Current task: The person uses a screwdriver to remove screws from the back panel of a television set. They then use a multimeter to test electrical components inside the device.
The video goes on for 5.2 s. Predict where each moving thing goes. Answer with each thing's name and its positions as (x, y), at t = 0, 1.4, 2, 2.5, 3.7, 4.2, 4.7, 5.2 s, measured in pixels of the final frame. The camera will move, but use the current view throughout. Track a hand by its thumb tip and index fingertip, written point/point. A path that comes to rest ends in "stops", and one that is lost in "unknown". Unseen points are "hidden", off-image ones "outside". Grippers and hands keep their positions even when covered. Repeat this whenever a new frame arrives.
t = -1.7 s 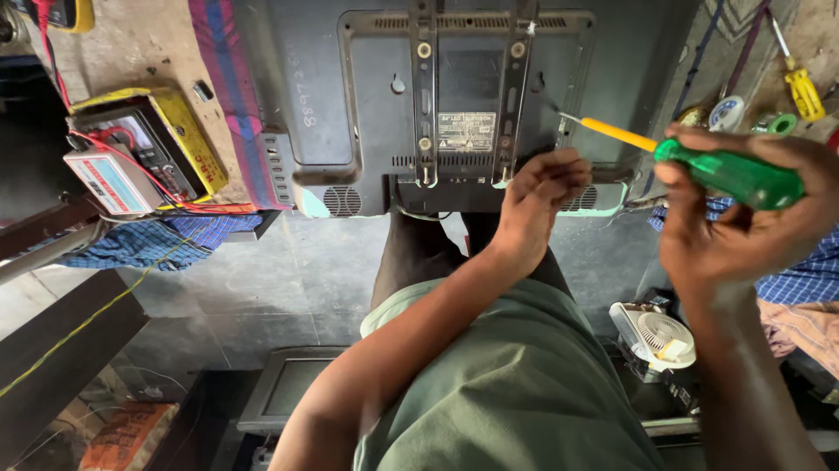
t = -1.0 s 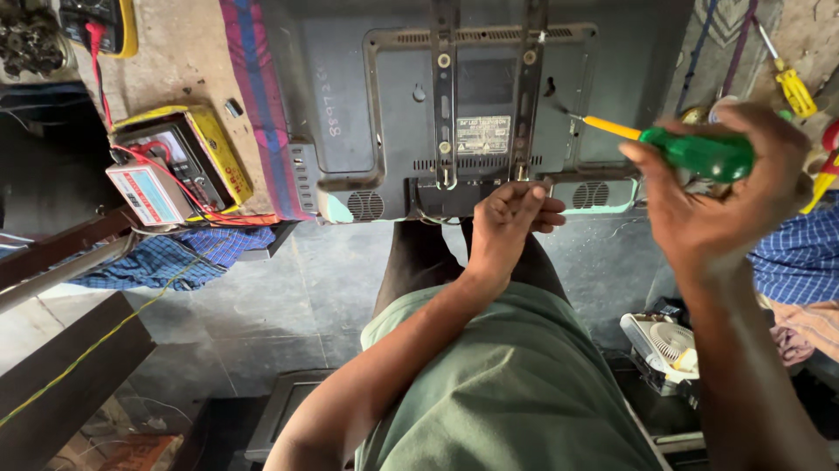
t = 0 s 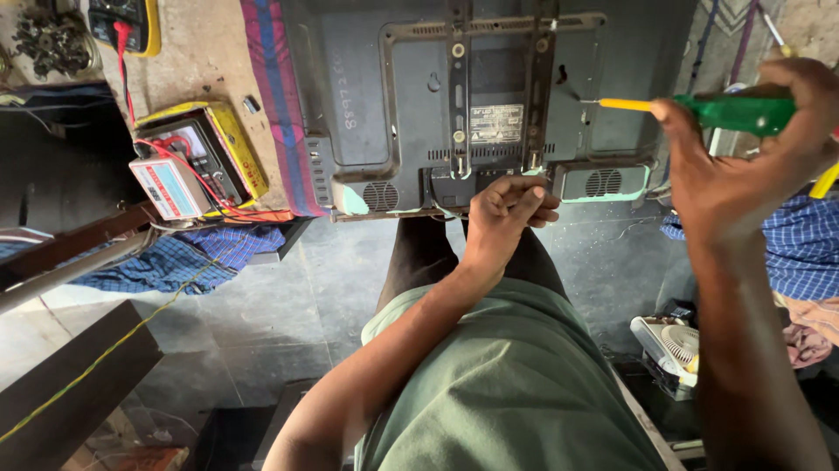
green-handled screwdriver with yellow shaft: (692, 111) (765, 158) (766, 197) (739, 192) (674, 161) (681, 147) (689, 137) (703, 136)
left hand: (537, 189)/(542, 185) (574, 150)/(583, 159) (582, 149)/(589, 155) (601, 158)/(611, 151) (601, 142)/(616, 149) (581, 184)/(601, 172) (535, 215)/(550, 210) (537, 230)/(547, 225)
right hand: (662, 127)/(768, 68) (764, 152)/(788, 140) (779, 196)/(775, 191) (739, 195)/(824, 192) (653, 163)/(715, 149) (650, 153)/(752, 113) (669, 147)/(748, 107) (680, 150)/(767, 105)

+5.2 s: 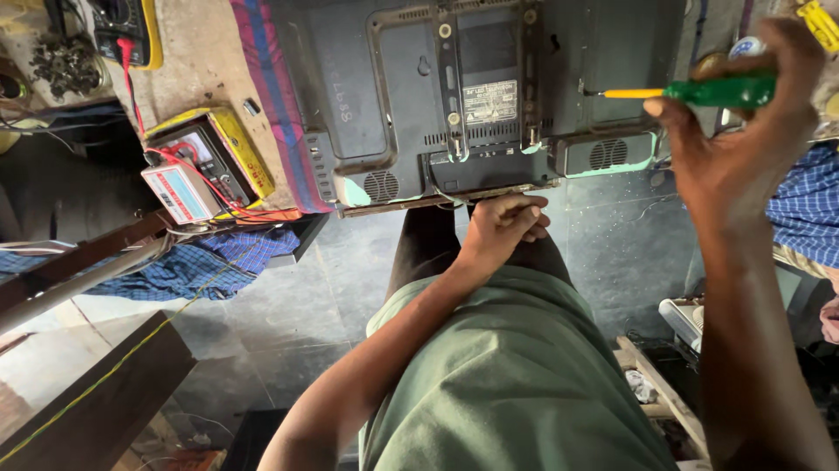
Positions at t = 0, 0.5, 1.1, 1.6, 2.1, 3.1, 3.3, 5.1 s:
green-handled screwdriver with yellow shaft: (684, 92) (694, 86) (686, 80) (687, 77) (673, 32) outside outside hidden
left hand: (535, 208)/(545, 203) (527, 206)/(535, 200) (521, 188)/(527, 179) (524, 131)/(530, 139) (478, 54)/(490, 60) outside outside (203, 94)/(197, 89)
right hand: (663, 109)/(744, 50) (673, 86)/(752, 40) (679, 83)/(746, 37) (670, 77)/(743, 48) (694, 28)/(710, 17) outside outside unknown

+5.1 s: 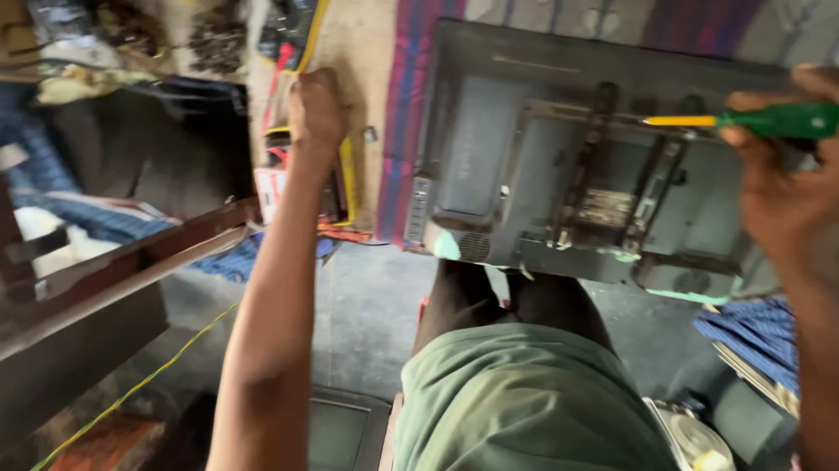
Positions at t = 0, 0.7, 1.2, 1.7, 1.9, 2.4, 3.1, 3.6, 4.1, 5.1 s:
green-handled screwdriver with yellow shaft: hidden (729, 108) (755, 103) (759, 156) (739, 179) (685, 213) (689, 246) (686, 264) (673, 266) (572, 252)
left hand: (335, 98)/(333, 91) (348, 111)/(355, 100) (390, 102)/(381, 101) (463, 135)/(464, 143) (471, 131)/(473, 146) (468, 143)/(480, 123) (529, 219)/(540, 202) (528, 222)/(539, 237) (532, 218)/(541, 230) (543, 220)/(554, 213)

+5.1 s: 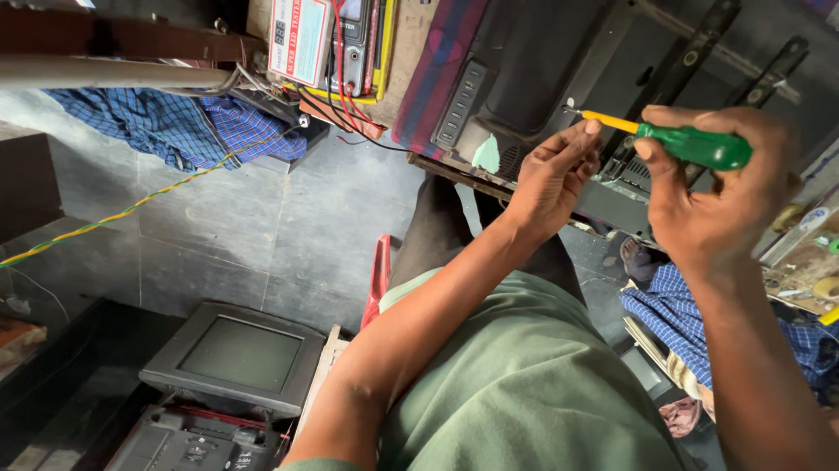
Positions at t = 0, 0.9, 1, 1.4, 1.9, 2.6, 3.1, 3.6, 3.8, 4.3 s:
green-handled screwdriver with yellow shaft: (662, 136) (626, 117) (633, 113) (624, 101) (636, 103) (601, 89) (594, 90) (545, 161) (537, 164) (521, 169)
left hand: (587, 130)/(596, 126) (595, 115)/(599, 91) (594, 117)/(599, 92) (596, 113)/(593, 89) (603, 105)/(603, 93) (461, 152)/(468, 143) (465, 167)/(472, 168) (440, 150)/(457, 152) (444, 153)/(459, 153) (452, 149)/(468, 145)
right hand: (639, 137)/(704, 123) (634, 133)/(652, 108) (632, 116)/(660, 98) (655, 117)/(707, 114) (649, 114)/(715, 121) (585, 94)/(616, 55) (575, 89)/(614, 71) (540, 163)/(593, 140) (530, 164)/(584, 143) (516, 172)/(563, 154)

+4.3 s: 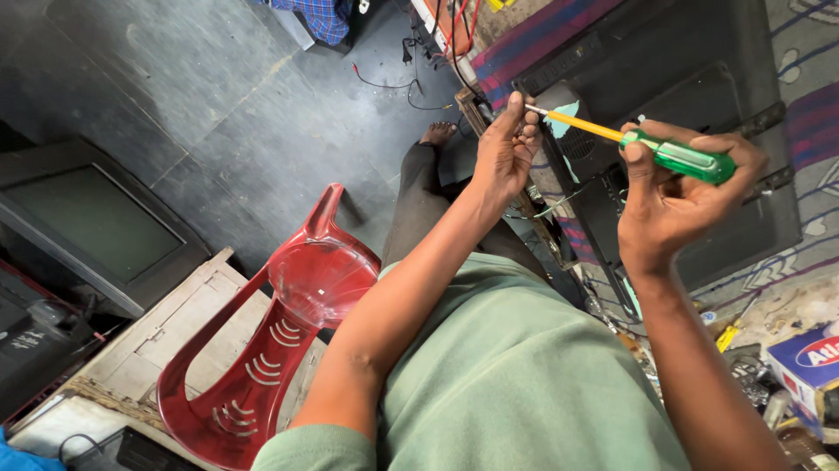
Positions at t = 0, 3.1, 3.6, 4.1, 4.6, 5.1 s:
green-handled screwdriver with yellow shaft: (640, 143) hidden (713, 83) (620, 178) (602, 180) (743, 99)
left hand: (512, 97)/(528, 103) (761, 103)/(798, 44) (677, 120)/(646, 90) (690, 136)/(637, 96) (632, 166)/(643, 145) (593, 132)/(608, 90)

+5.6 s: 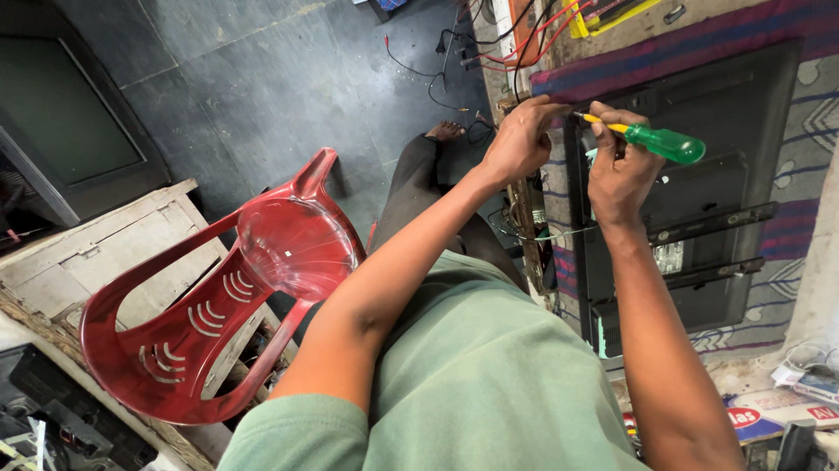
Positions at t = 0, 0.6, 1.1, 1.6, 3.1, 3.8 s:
green-handled screwdriver with yellow shaft: (640, 135) (626, 142) (607, 138) (628, 162) (685, 364) (699, 261)
left hand: (537, 140)/(566, 106) (535, 140)/(558, 106) (509, 131)/(522, 112) (523, 173)/(520, 177) (619, 260)/(614, 267) (596, 187)/(602, 197)
right hand: (595, 121)/(601, 117) (584, 125)/(587, 118) (566, 123)/(569, 115) (597, 128)/(605, 117) (674, 326)/(674, 321) (685, 233)/(691, 232)

